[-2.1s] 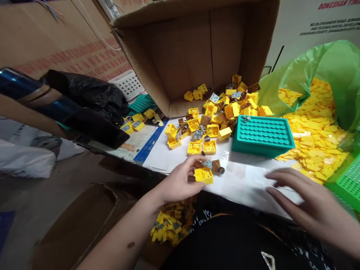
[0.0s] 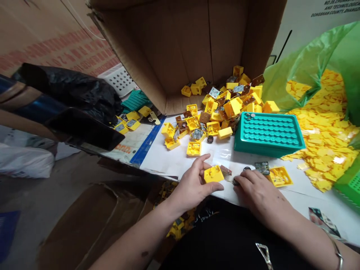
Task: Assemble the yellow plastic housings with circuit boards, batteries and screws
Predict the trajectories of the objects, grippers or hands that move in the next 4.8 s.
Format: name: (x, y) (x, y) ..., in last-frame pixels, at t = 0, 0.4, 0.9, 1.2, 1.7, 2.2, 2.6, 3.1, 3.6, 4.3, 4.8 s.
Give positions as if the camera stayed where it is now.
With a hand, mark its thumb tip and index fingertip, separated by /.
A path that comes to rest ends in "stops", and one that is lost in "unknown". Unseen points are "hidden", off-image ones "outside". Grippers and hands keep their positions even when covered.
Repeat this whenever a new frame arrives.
yellow plastic housing: (213, 175) (224, 187) (240, 182) (234, 176) (233, 177) (233, 189) (230, 178) (234, 181) (232, 183) (231, 185) (234, 184)
small green and brown circuit board: (226, 171) (226, 171) (226, 171) (226, 171) (226, 171) (255, 174) (245, 192) (242, 184) (237, 184) (232, 185) (234, 182)
small round black speaker: (236, 181) (241, 180) (243, 182) (237, 180) (237, 180) (236, 193) (235, 181) hidden hidden hidden hidden
left hand: (223, 182)/(210, 155) (236, 203)/(225, 178) (241, 193)/(244, 172) (243, 190)/(239, 169) (243, 185)/(237, 170) (243, 198)/(239, 180) (236, 192)/(236, 167) (239, 191)/(241, 171) (235, 207)/(244, 176) (236, 180)/(241, 175) (239, 185)/(242, 174)
right hand: (239, 185)/(235, 183) (242, 178)/(241, 185) (246, 186)/(246, 188) (248, 189)/(241, 182) (257, 190)/(244, 177) (261, 188)/(251, 175) (251, 194)/(240, 191) (249, 190)/(243, 178) (245, 193)/(229, 180) (245, 192)/(237, 176) (239, 187)/(240, 180)

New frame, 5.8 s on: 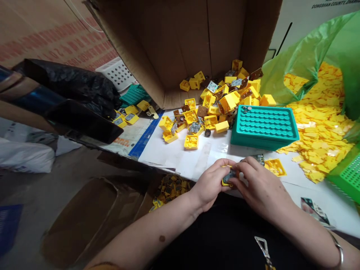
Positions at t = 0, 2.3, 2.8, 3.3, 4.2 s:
yellow plastic housing: (228, 176) (336, 196) (340, 195) (338, 197) (339, 199)
small green and brown circuit board: (229, 176) (337, 196) (341, 196) (338, 197) (338, 199)
left hand: (232, 170)/(237, 167) (345, 188)/(339, 193) (350, 187)/(341, 192) (343, 187)/(341, 189) (353, 190)/(346, 192)
right hand: (233, 177)/(233, 171) outside outside unknown

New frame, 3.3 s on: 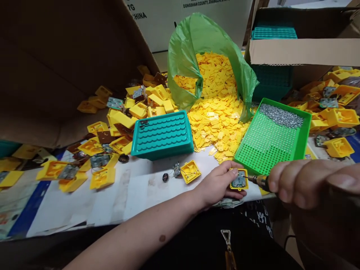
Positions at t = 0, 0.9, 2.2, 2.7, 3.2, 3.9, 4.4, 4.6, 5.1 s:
yellow plastic housing: (239, 180) (239, 182) (131, 188) (130, 185) (122, 181) (130, 182) (125, 181) (120, 179) (134, 189)
electric screwdriver: (331, 154) (320, 195) hidden hidden hidden hidden hidden hidden hidden
silver button battery: (146, 121) (146, 121) (146, 121) (146, 125) (148, 123) (126, 181) (126, 176) (121, 174) (144, 186)
silver button battery: (142, 124) (142, 124) (142, 124) hidden hidden hidden (141, 125) (138, 124) (139, 186)
left hand: (240, 170)/(242, 171) (243, 171)/(245, 172) (122, 189)/(141, 171) (119, 185)/(140, 170) (108, 184)/(128, 166) (124, 189)/(132, 169) (109, 187)/(128, 167) (103, 185)/(123, 167) (128, 196)/(135, 174)

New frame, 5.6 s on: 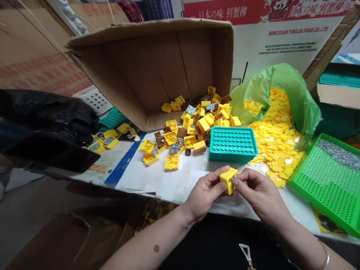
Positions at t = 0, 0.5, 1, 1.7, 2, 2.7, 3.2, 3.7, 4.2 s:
yellow plastic housing: (229, 180) (257, 211) (261, 202) (263, 204) (260, 201) (263, 200) (263, 201) (262, 199) (267, 204)
flat yellow battery cover: hidden hidden (274, 163) (281, 199) (273, 204) (279, 203) (276, 204) (274, 202) (270, 200)
silver button battery: (235, 188) (256, 205) (259, 196) hidden hidden (263, 197) (261, 197) (262, 193) hidden
silver button battery: (233, 180) (258, 207) (261, 199) hidden hidden (265, 198) (263, 199) (263, 194) hidden
left hand: (227, 184)/(228, 168) (256, 210)/(261, 199) (273, 206)/(268, 206) (266, 195)/(269, 201) (261, 190)/(266, 198) (280, 211)/(269, 194) (277, 208)/(271, 201) (276, 204)/(273, 202) (280, 221)/(275, 202)
right hand: (233, 179)/(235, 183) (260, 177)/(258, 175) (271, 162)/(271, 165) (287, 202)/(287, 201) (280, 209)/(275, 207) (285, 209)/(284, 206) (280, 208)/(277, 209) (282, 213)/(275, 205) (272, 206)/(270, 198)

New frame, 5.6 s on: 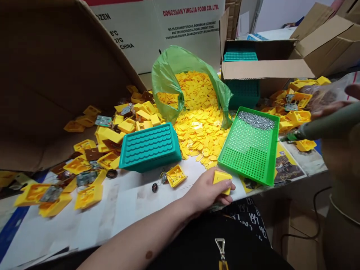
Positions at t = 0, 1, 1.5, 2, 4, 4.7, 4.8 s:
yellow plastic housing: (222, 181) (220, 177) (220, 180) (223, 181) (159, 225) hidden hidden
electric screwdriver: (332, 125) (299, 129) (299, 139) (277, 176) hidden hidden hidden
flat yellow battery cover: (223, 177) (221, 173) (222, 176) (224, 178) (161, 218) hidden hidden
left hand: (234, 180)/(227, 179) (223, 168)/(223, 173) (221, 168)/(225, 174) (226, 170)/(228, 177) (156, 209)/(169, 207) (99, 187)/(102, 175) (119, 170)/(116, 159)
right hand: (349, 124)/(354, 92) (275, 130)/(276, 123) (282, 137)/(284, 127) (264, 186)/(264, 169) (237, 221)/(236, 218) (184, 219)/(188, 215) (187, 217)/(187, 212)

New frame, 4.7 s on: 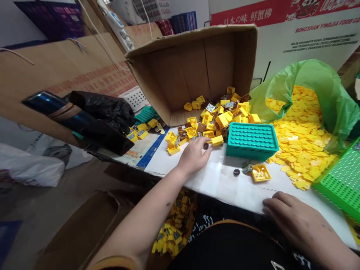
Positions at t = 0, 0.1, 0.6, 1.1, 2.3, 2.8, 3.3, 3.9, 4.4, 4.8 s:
yellow plastic housing: (260, 173) (260, 173) (248, 176) (234, 198) (252, 194) (256, 192) (255, 195) (255, 194) (250, 188) (253, 204)
small green and brown circuit board: (247, 168) (247, 168) (247, 168) (247, 168) (247, 168) (247, 168) (247, 168) (247, 168) (247, 168) (274, 191)
small round black speaker: (236, 173) (236, 173) (236, 173) hidden (273, 192) (264, 195) (268, 194) (261, 196) (255, 191) (258, 207)
left hand: (211, 147)/(211, 140) (219, 142)/(217, 134) (248, 189)/(250, 183) (242, 190)/(245, 200) (261, 200)/(257, 186) (271, 207)/(262, 183) (266, 207)/(261, 186) (260, 204)/(262, 181) (262, 196)/(256, 177) (267, 215)/(264, 195)
right hand: (269, 209)/(266, 208) (273, 209)/(267, 205) (249, 182)/(253, 163) (253, 213)/(246, 194) (275, 198)/(271, 192) (268, 202)/(261, 194) (271, 201)/(266, 192) (265, 200)/(265, 202) (274, 197)/(260, 186) (279, 194)/(268, 187)

